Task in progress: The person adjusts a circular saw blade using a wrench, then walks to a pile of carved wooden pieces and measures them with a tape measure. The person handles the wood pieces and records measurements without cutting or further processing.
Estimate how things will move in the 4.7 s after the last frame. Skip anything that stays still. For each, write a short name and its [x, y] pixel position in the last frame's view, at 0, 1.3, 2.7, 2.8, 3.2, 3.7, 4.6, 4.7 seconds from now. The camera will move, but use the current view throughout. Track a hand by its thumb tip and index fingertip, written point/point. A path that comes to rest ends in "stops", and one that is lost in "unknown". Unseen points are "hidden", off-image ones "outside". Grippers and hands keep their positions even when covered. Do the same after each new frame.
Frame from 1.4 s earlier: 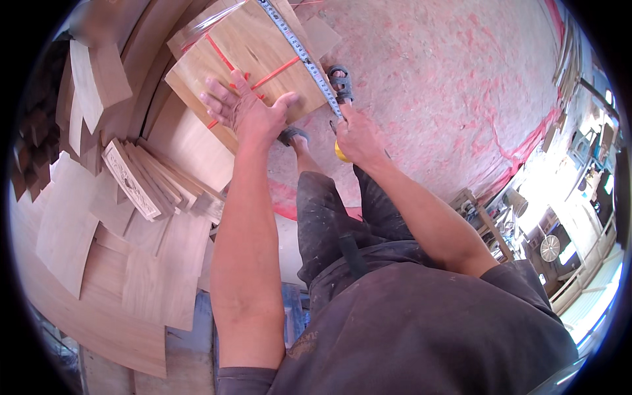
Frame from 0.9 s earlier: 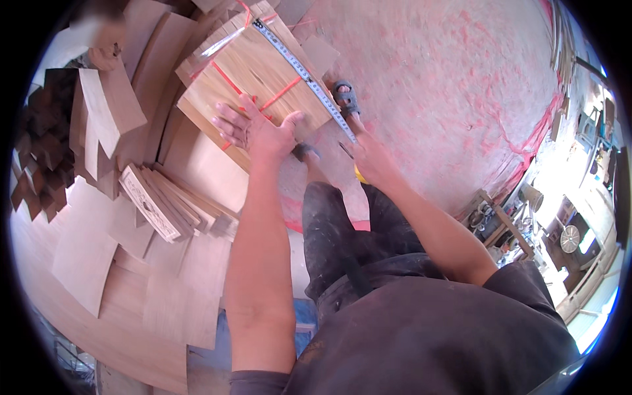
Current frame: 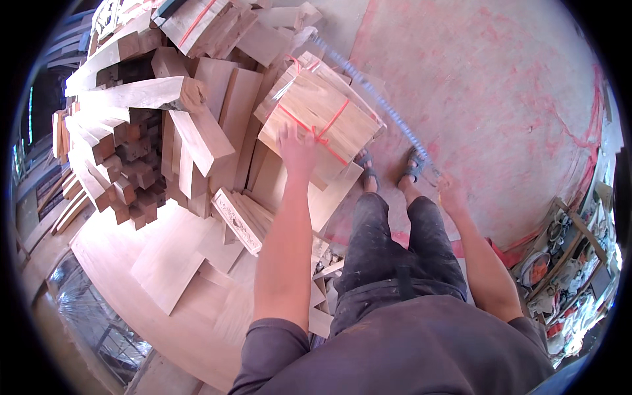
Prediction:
yellow tape measure with extended blade: [383, 104] [347, 103] [345, 110] [344, 109] [347, 106] [354, 112] stops
bundle of wooden boards tied with red string: [319, 125] [324, 142] stops
thin dark pen: hidden [395, 130] [394, 141] [393, 141] [396, 140] [406, 143] hidden hidden
left hand: [311, 136]/[293, 123] [289, 94]/[290, 97] stops
right hand: [440, 179]/[439, 183] [402, 130]/[405, 131] [400, 136]/[402, 139] [401, 135]/[404, 140] [404, 136]/[408, 138] [416, 142]/[420, 146] stops

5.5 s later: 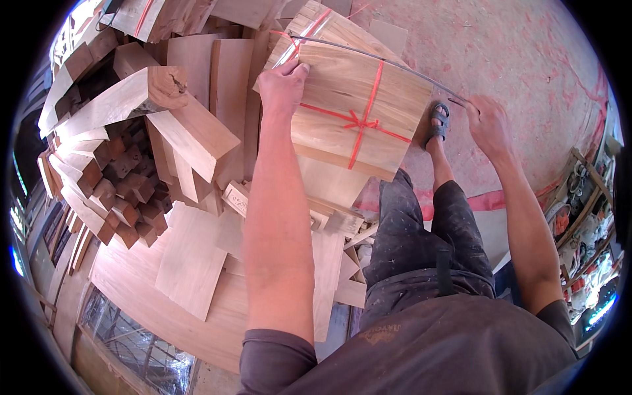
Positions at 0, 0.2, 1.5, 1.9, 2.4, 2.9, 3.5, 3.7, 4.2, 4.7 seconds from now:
yellow tape measure with extended blade: [385, 60] [378, 62] [357, 62] [355, 63] [358, 63] [360, 66] [360, 66] [358, 65] stops
thin dark pen: [457, 103] [449, 100] hidden hidden hidden [431, 102] stops
left hand: [309, 66]/[300, 61] [306, 66]/[299, 60] [308, 67]/[306, 78] [312, 67]/[307, 76] [318, 61]/[306, 60] [314, 57]/[297, 51] [313, 58]/[300, 57] [313, 58]/[293, 57] [323, 66]/[286, 66] [326, 67]/[292, 66]
right hand: [471, 106]/[469, 104] [463, 101]/[461, 102] [441, 94]/[440, 100] [440, 93]/[440, 98] [440, 95]/[439, 100] [436, 94]/[436, 100] [433, 92]/[441, 102] [432, 93]/[440, 101] [437, 95]/[437, 102] [436, 96]/[439, 102]

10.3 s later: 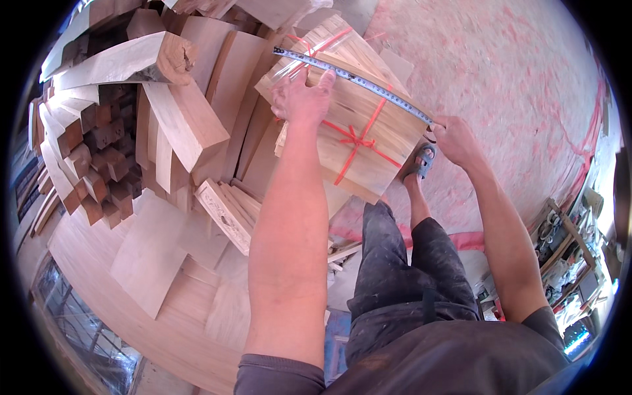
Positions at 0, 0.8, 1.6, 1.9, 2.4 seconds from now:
right hand: [436, 126]/[435, 129] [434, 126]/[431, 130] [430, 129]/[423, 129] stops

